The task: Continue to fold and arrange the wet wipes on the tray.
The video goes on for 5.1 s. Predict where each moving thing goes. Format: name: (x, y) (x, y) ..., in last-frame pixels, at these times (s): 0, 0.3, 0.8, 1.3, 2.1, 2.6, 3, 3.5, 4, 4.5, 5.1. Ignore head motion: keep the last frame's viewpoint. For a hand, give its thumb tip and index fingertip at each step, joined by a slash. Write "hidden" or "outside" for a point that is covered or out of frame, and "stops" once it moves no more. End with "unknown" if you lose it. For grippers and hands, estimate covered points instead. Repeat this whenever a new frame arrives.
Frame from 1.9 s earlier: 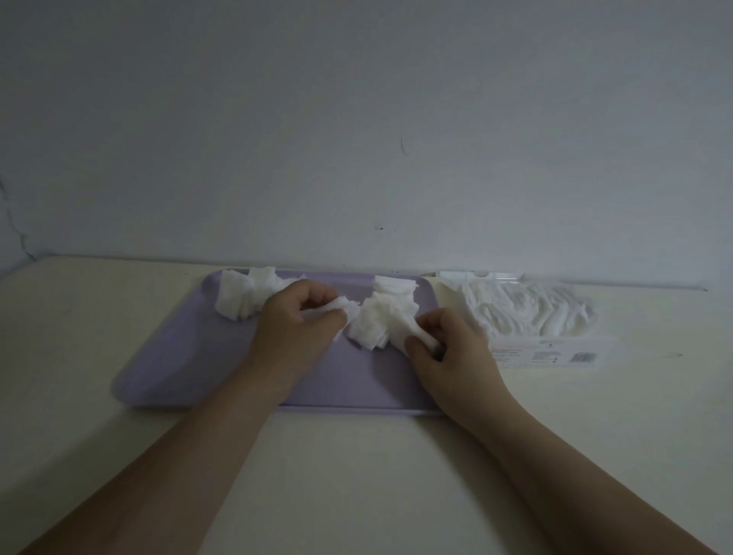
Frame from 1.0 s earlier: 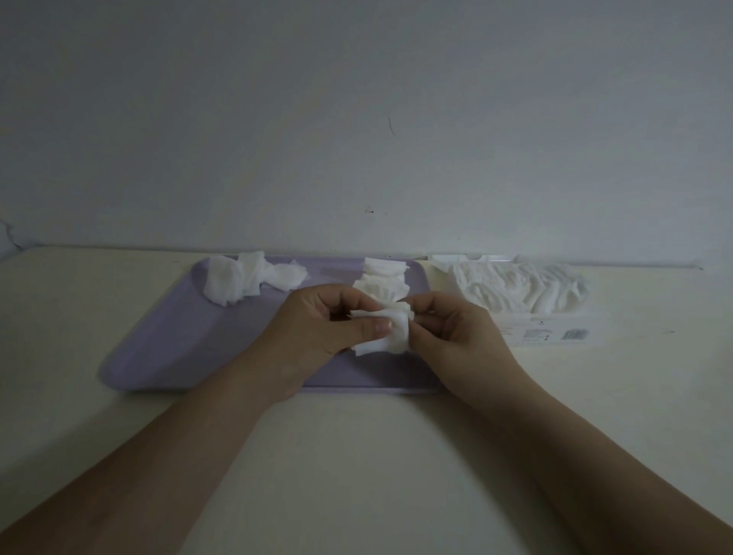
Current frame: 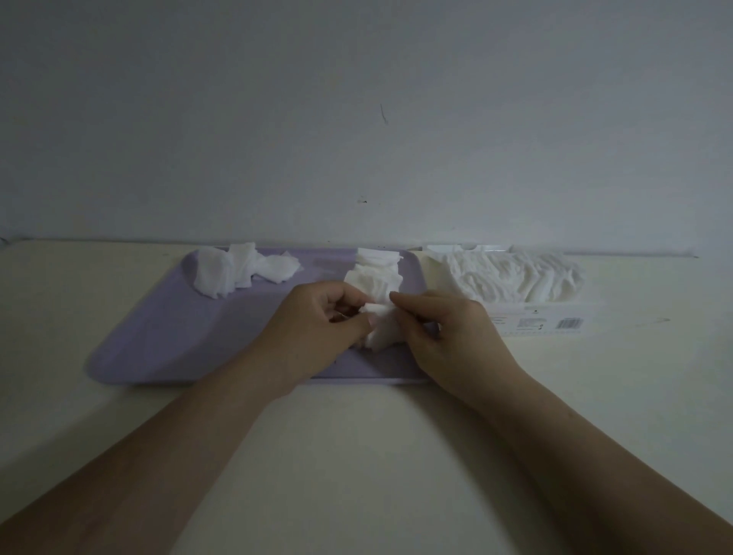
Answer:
stack of folded white wet wipes: (383, 324) (388, 317) (383, 312) (380, 315) (381, 331) (379, 321) (384, 312) (377, 314) (400, 306) (408, 301) (410, 298)
white wet wipe: (379, 257) (379, 257) (379, 257) (379, 257) (379, 257) (379, 257) (379, 257) (379, 257) (379, 257) (374, 278) (332, 239)
left hand: (370, 318)/(369, 311) (376, 327)/(373, 313) (360, 295)/(367, 286) (360, 315)/(350, 309) (371, 336)/(370, 307) (373, 332)/(364, 292) (376, 335)/(375, 317) (378, 320)/(379, 314) (358, 272)/(362, 267) (369, 296)/(380, 283) (338, 248)/(330, 260)
right hand: (405, 311)/(392, 294) (412, 305)/(401, 305) (406, 308)/(400, 303) (397, 316)/(399, 293) (404, 318)/(398, 290) (383, 335)/(380, 293) (404, 330)/(392, 265) (399, 342)/(380, 285) (406, 316)/(404, 300) (415, 309)/(412, 290) (408, 307)/(407, 288)

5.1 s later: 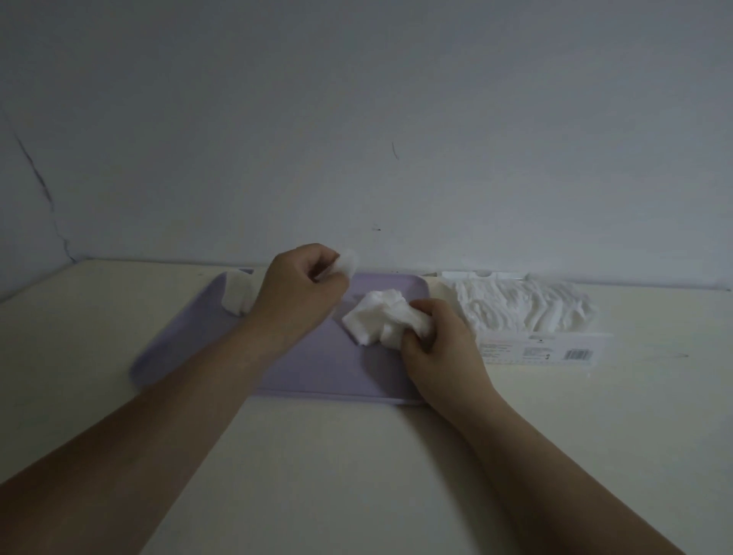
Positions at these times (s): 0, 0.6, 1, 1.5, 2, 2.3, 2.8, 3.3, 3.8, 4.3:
stack of folded white wet wipes: (409, 323) (404, 330) (404, 329) (407, 331) (403, 325) (406, 325) (408, 339) (397, 342) (395, 355) (393, 358)
white wet wipe: (339, 267) (381, 342) (383, 348) (384, 340) (382, 328) (381, 327) (384, 329) (359, 313) (369, 317) (375, 325)
left hand: (343, 275)/(336, 286) (373, 342)/(374, 335) (374, 340)/(376, 337) (373, 337)/(369, 335) (363, 331)/(366, 320) (364, 333)/(369, 320) (359, 313)/(374, 325) (335, 296)/(350, 305) (348, 301)/(368, 303) (349, 301)/(369, 301)
right hand: (408, 332)/(406, 313) (402, 344)/(398, 317) (397, 339)/(398, 314) (403, 344)/(397, 315) (421, 343)/(405, 339) (406, 337)/(404, 348) (412, 323)/(406, 340) (410, 317)/(397, 329) (402, 322)/(387, 336) (405, 322)/(401, 350)

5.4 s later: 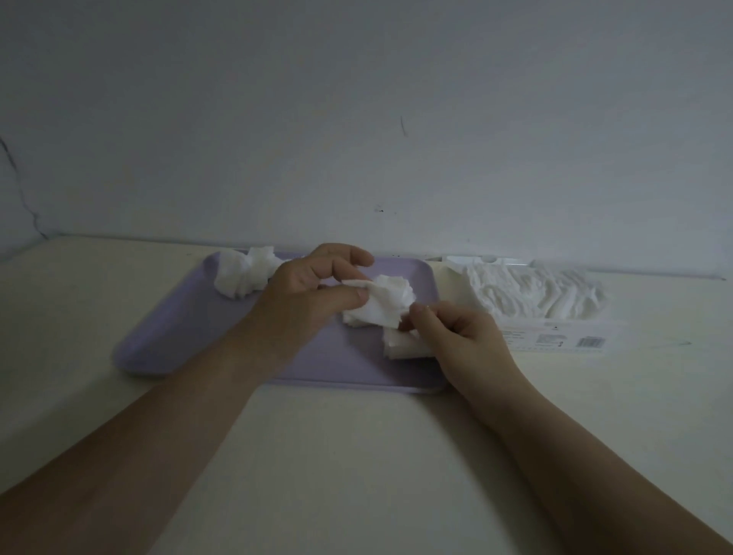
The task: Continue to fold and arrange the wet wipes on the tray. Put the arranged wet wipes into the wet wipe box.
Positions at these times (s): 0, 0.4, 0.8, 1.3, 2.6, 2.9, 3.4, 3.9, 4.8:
stack of folded white wet wipes: (404, 344) (404, 339) (404, 334) (403, 327) (402, 327) (416, 320) (418, 317) (396, 326) (478, 270)
white wet wipe: (376, 303) (408, 318) (402, 315) (400, 310) hidden hidden hidden hidden hidden
white wet wipe: (397, 286) (397, 286) (397, 286) (397, 286) (397, 286) (381, 299) (369, 309) (392, 332) hidden
left hand: (365, 294)/(369, 292) (391, 316)/(391, 309) (385, 310)/(379, 308) (385, 311)/(371, 307) (372, 324)/(387, 315) (368, 306)/(355, 276) (367, 322)/(363, 304) (385, 343)/(377, 325) (467, 292)/(467, 295)
right hand: (415, 310)/(402, 330) (426, 332)/(429, 286) (419, 318)/(421, 288) (395, 326)/(410, 289) (415, 327)/(406, 290) (418, 317)/(425, 278) (417, 322)/(426, 283) (409, 344)/(407, 299) (487, 289)/(486, 219)

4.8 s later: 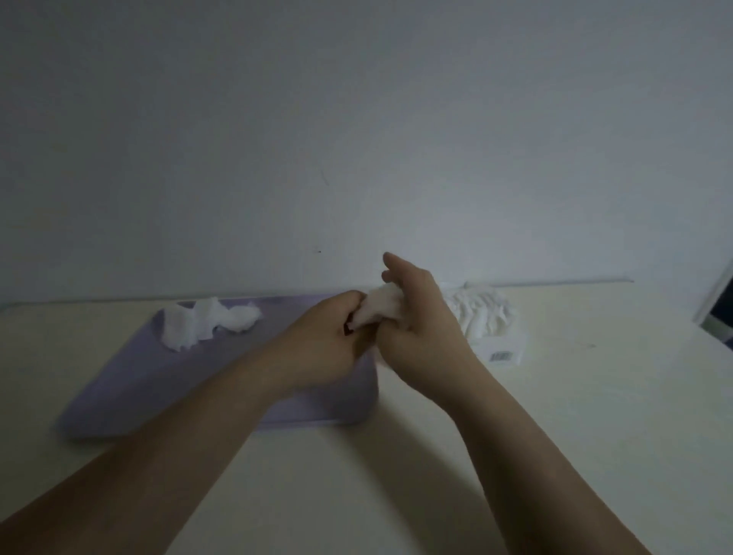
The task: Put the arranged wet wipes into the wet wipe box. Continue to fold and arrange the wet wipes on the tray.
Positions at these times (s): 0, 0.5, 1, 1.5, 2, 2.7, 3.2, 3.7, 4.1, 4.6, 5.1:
stack of folded white wet wipes: (381, 307) (468, 289) (471, 310) (448, 316) (437, 323) hidden hidden hidden hidden hidden hidden
white wet wipe: (318, 329) (318, 329) (318, 329) (318, 329) (318, 329) (322, 350) (283, 352) (274, 321) (275, 323) (294, 316) (305, 333)
bunch of crumpled white wet wipes: (204, 322) (204, 322) (204, 322) (204, 322) (204, 322) (204, 322) (204, 322) (204, 322) (213, 319) (271, 341) (278, 334)
left hand: (375, 327)/(374, 330) (444, 303)/(440, 293) (450, 326)/(432, 338) (452, 330)/(446, 328) (424, 333)/(436, 336) (318, 345)/(328, 331) (286, 363)/(284, 352) (218, 335)/(205, 295) (224, 332)/(215, 321) (280, 367)/(291, 330) (265, 340)/(273, 307)
right hand: (388, 323)/(383, 262) (473, 288)/(478, 281) (473, 298)/(484, 289) (452, 327)/(452, 305) (452, 325)/(447, 332) (355, 387)/(344, 382) (292, 363)/(296, 325) (267, 333)/(280, 328) (273, 334)/(284, 329) (289, 327)/(301, 318) (307, 353)/(317, 321)

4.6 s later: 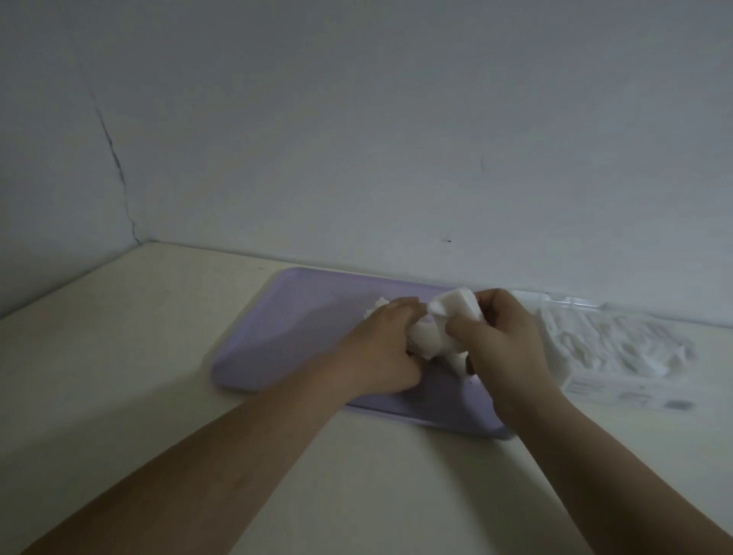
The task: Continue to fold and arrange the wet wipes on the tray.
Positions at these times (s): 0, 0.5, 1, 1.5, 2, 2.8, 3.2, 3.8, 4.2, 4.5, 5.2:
white wet wipe: (455, 311) (457, 330) (456, 354) (482, 346) (476, 348) (476, 353) (476, 353) (473, 357) (469, 358) (461, 358) (461, 360)
bunch of crumpled white wet wipes: (420, 332) (437, 324) (454, 317) stops
white wet wipe: hidden hidden (397, 314) (404, 325) (387, 340) (448, 354) (450, 359) (435, 338) (451, 366) (451, 365) hidden
left hand: (416, 358)/(423, 320) (401, 326)/(411, 293) (445, 364)/(438, 351) (399, 319)/(396, 295) (393, 349)/(388, 333) (452, 357)/(450, 343) (441, 344)/(444, 336) (422, 332)/(425, 322) (442, 362)/(446, 346) (445, 362)/(433, 351) (449, 369)/(435, 329)
right hand: (450, 322)/(455, 313) (455, 352)/(464, 319) (477, 358)/(471, 328) (486, 356)/(486, 337) (481, 359)/(480, 337) (458, 370)/(461, 333) (460, 365)/(461, 336) (470, 366)/(465, 330) (477, 364)/(465, 335) (483, 363)/(464, 335) (466, 370)/(460, 332)

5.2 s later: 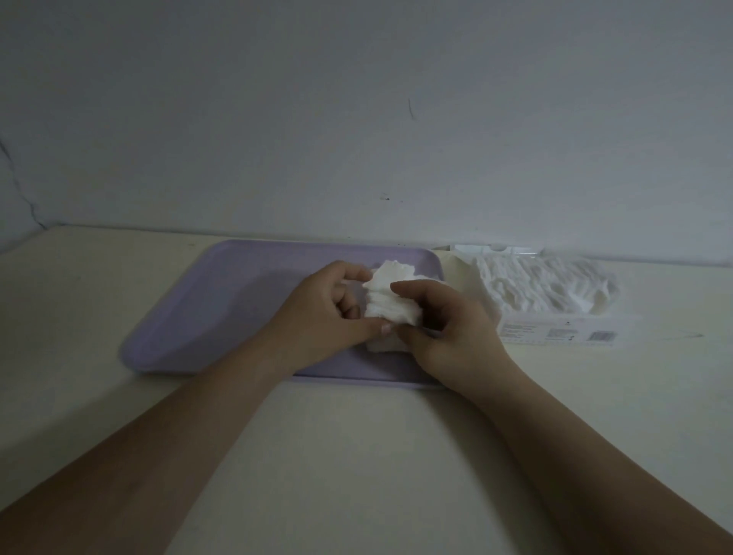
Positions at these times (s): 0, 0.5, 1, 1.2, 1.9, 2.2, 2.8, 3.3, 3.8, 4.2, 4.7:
white wet wipe: (393, 315) (416, 290) (437, 277) (434, 277) (397, 299) (403, 301) (401, 303) (402, 299) (395, 309) (442, 275) (437, 273)
white wet wipe: hidden hidden (385, 279) (374, 275) (385, 317) (391, 319) (389, 315) (391, 327) (393, 324) hidden hidden
left hand: (387, 326)/(372, 288) (376, 298)/(376, 283) (404, 297)/(379, 297) (384, 287)/(370, 273) (380, 324)/(377, 305) (378, 323)/(379, 301) (381, 314)/(372, 310) (380, 320)/(366, 314) (384, 316)/(369, 286) (368, 311)/(373, 287) (397, 290)/(380, 260)
right hand: (404, 326)/(395, 288) (430, 301)/(430, 258) (446, 286)/(466, 236) (438, 288)/(459, 240) (401, 318)/(400, 278) (411, 319)/(397, 286) (384, 329)/(394, 290) (405, 315)/(404, 283) (407, 322)/(399, 280) (445, 297)/(451, 246) (440, 296)/(458, 239)

